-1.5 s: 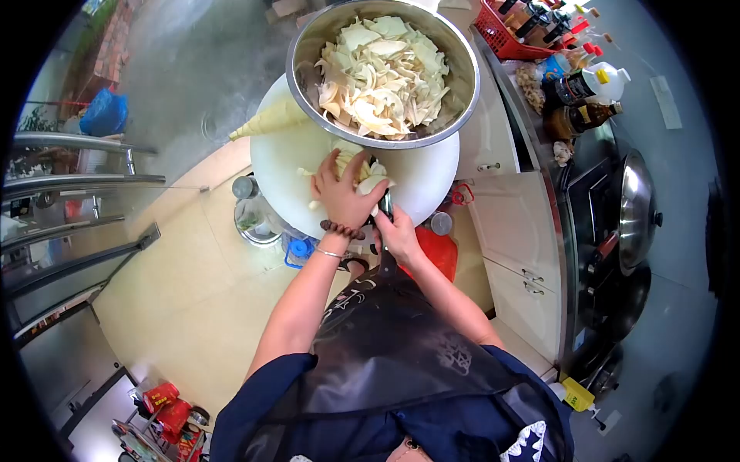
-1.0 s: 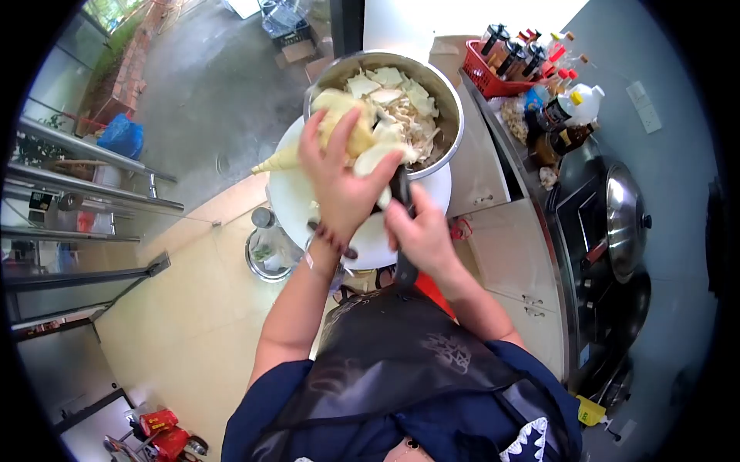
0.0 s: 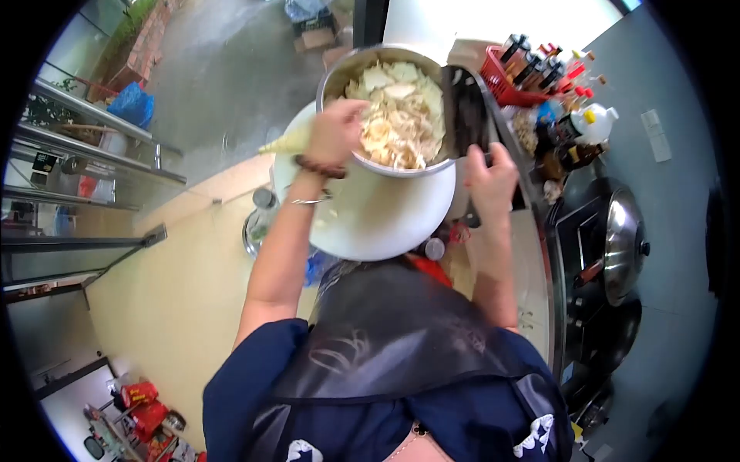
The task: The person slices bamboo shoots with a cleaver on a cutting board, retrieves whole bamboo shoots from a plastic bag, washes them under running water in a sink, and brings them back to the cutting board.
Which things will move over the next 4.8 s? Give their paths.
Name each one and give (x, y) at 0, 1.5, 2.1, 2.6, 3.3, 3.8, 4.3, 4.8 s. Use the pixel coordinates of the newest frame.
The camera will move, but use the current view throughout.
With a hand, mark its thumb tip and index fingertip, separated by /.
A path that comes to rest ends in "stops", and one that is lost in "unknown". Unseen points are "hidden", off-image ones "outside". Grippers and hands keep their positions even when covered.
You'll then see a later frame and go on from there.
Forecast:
dark-bladed cleaver: (466, 121) (496, 174) (493, 182) (369, 216) (326, 206) (323, 204) (312, 199) (318, 205)
peeled tapered bamboo shoot: (289, 142) (289, 142) (300, 143) (308, 204) (297, 198) (293, 197) (299, 196) (306, 197)
left hand: (360, 117)/(364, 112) (351, 182)/(350, 178) (314, 158)/(314, 129) (310, 218)/(305, 183) (321, 205)/(295, 200) (322, 209)/(296, 202) (323, 211)/(297, 203) (317, 214)/(296, 203)
right hand: (473, 147)/(477, 159) (497, 197)/(501, 212) (498, 213)/(501, 221) (390, 249)/(397, 243) (349, 226)/(356, 220) (346, 224)/(355, 223) (332, 215)/(342, 215) (340, 226)/(347, 223)

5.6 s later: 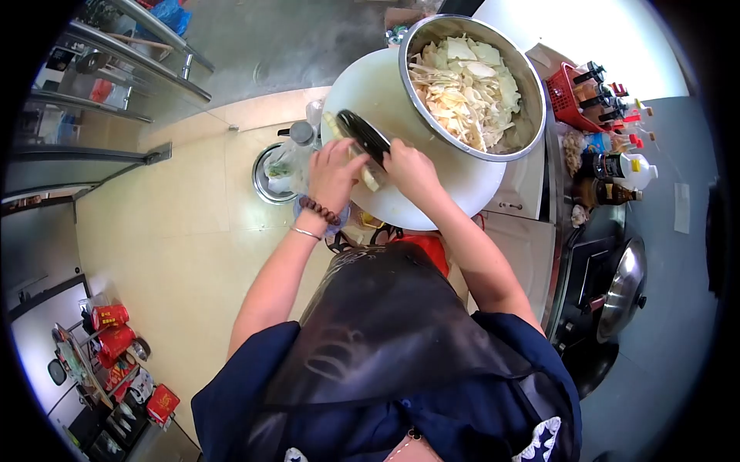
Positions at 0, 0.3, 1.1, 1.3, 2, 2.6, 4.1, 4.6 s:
dark-bladed cleaver: (367, 137) (423, 151) (403, 176) (394, 153) (402, 172) (384, 152) (388, 153) (391, 154)
peeled tapered bamboo shoot: (355, 157) (364, 177) (352, 171) stops
left hand: (353, 176)/(364, 156) (369, 193)/(381, 176) (388, 190)/(397, 182) (387, 191)/(396, 182) (386, 189)/(395, 181) (382, 194)/(393, 183) (386, 186)/(395, 175) (384, 186)/(393, 175)
right hand: (387, 156)/(396, 157) (435, 175)/(444, 180) (431, 205)/(432, 204) (417, 176)/(427, 178) (423, 191)/(433, 195) (404, 173)/(416, 177) (410, 175)/(422, 178) (412, 171)/(423, 173)

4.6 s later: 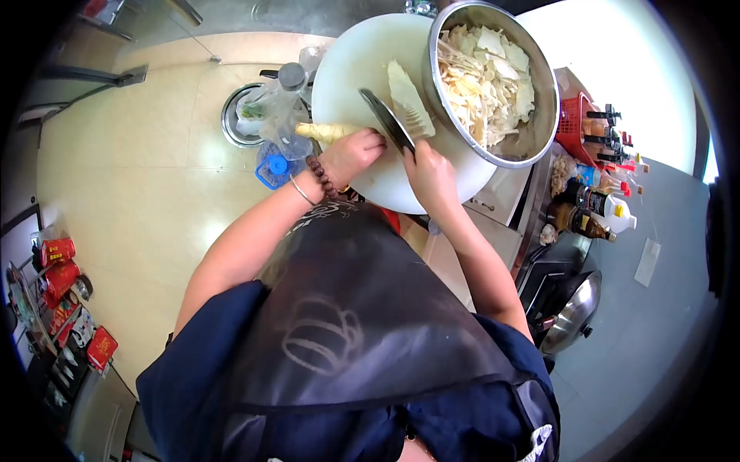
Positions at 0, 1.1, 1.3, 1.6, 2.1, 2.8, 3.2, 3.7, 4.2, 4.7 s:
dark-bladed cleaver: (390, 124) (398, 148) (384, 120) (386, 137) (379, 121) (398, 136) (406, 150) (401, 148) stops
right hand: (407, 148)/(419, 154) (415, 177)/(427, 183) (401, 147)/(413, 153) (402, 171)/(414, 179) (393, 154)/(405, 160) (422, 167)/(426, 170) (422, 182)/(431, 189) (420, 182)/(428, 187) (426, 185)/(429, 184) (420, 181)/(423, 183)

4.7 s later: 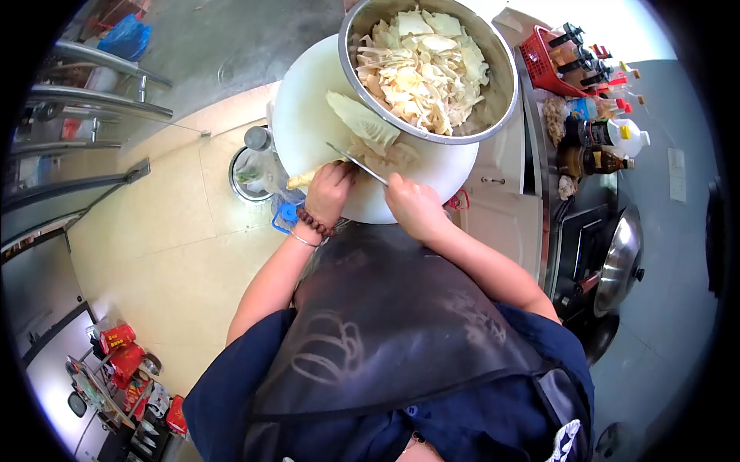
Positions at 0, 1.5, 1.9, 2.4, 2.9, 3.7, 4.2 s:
dark-bladed cleaver: (362, 166) (347, 160) (353, 168) (349, 168) (346, 169) (336, 154) (335, 154)
left hand: (351, 183)/(352, 173) (344, 184)/(346, 172) (342, 183)/(345, 173) (339, 181)/(342, 174) (338, 183)/(340, 173) (333, 186)/(336, 176) (330, 187)/(333, 175)
right hand: (394, 190)/(397, 191) (376, 183)/(381, 185) (388, 193)/(393, 193) (377, 188)/(387, 190) (373, 192)/(384, 195) (372, 173)/(377, 176) (367, 174)/(375, 176)

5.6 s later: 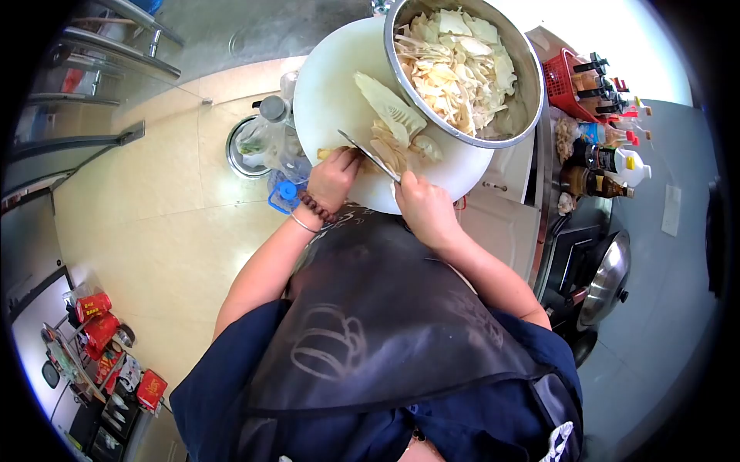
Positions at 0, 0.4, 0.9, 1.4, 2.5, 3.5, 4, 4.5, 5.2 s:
dark-bladed cleaver: (373, 158) (364, 147) (367, 150) (362, 151) (344, 144) (362, 161) (471, 187) (423, 199) (445, 178)
bunch of bamboo shoot slices: (399, 151) (399, 151) (399, 151) (399, 151) (399, 151) (399, 151) (399, 151) (407, 155) (421, 125)
left hand: (354, 169)/(360, 157) (350, 169)/(357, 158) (351, 168)/(356, 158) (349, 169)/(352, 155) (325, 167)/(328, 157) (335, 153)/(332, 146) (381, 158)/(364, 124) (425, 181)/(410, 137) (440, 153)/(431, 108)
right hand: (406, 189)/(410, 190) (394, 172)/(401, 175) (401, 176)/(407, 179) (388, 174)/(401, 177) (376, 167)/(387, 168) (397, 192)/(408, 192) (477, 213)/(479, 223) (419, 199)/(413, 208) (430, 193)/(425, 204)

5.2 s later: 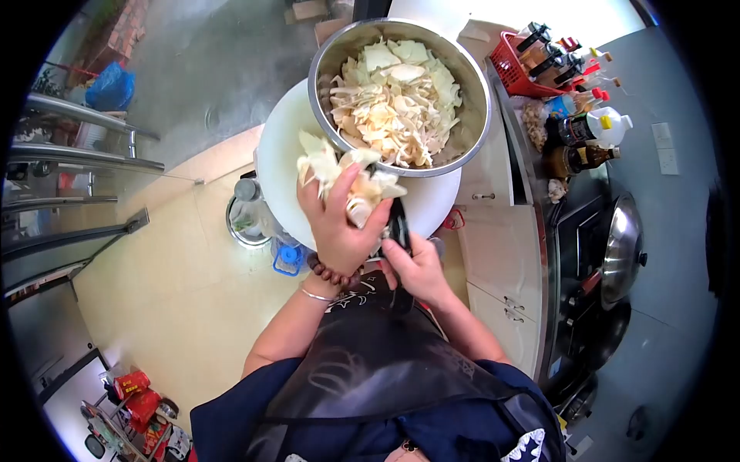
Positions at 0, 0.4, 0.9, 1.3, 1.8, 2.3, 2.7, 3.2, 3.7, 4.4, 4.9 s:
dark-bladed cleaver: (397, 223) (447, 101) (470, 81) (526, 165) (444, 238) (386, 227) (333, 253) (392, 248) (340, 247) (308, 241) (332, 229)
bamboo shoot half with ribbed interior: (313, 146) (313, 146) (313, 146) (313, 146) (337, 166) (243, 238) (259, 240) (295, 172) stops
bunch of bamboo shoot slices: (353, 185) (402, 109) (392, 96) (392, 96) hidden hidden hidden hidden hidden hidden hidden
small bamboo shoot scrap: hidden hidden hidden hidden hidden (329, 224) (329, 224) (325, 223) (304, 240) (302, 243) hidden
left hand: (382, 202)/(352, 168) (407, 103)/(377, 74) (425, 117)/(435, 75) (297, 140)/(301, 121) (316, 168)/(329, 143) (267, 251)/(254, 234) (275, 259)/(257, 244) (317, 211)/(314, 197) (312, 246)/(302, 240) (307, 249)/(304, 245) (261, 348)/(259, 346)
right hand: (385, 242)/(385, 252) (457, 133)/(470, 139) (476, 112)/(480, 126) (528, 195)/(520, 202) (450, 257)/(447, 268) (400, 249)/(402, 261) (361, 271)/(374, 270) (414, 272)/(425, 277) (368, 268)/(380, 269) (337, 260)/(347, 259) (354, 239)/(363, 226)

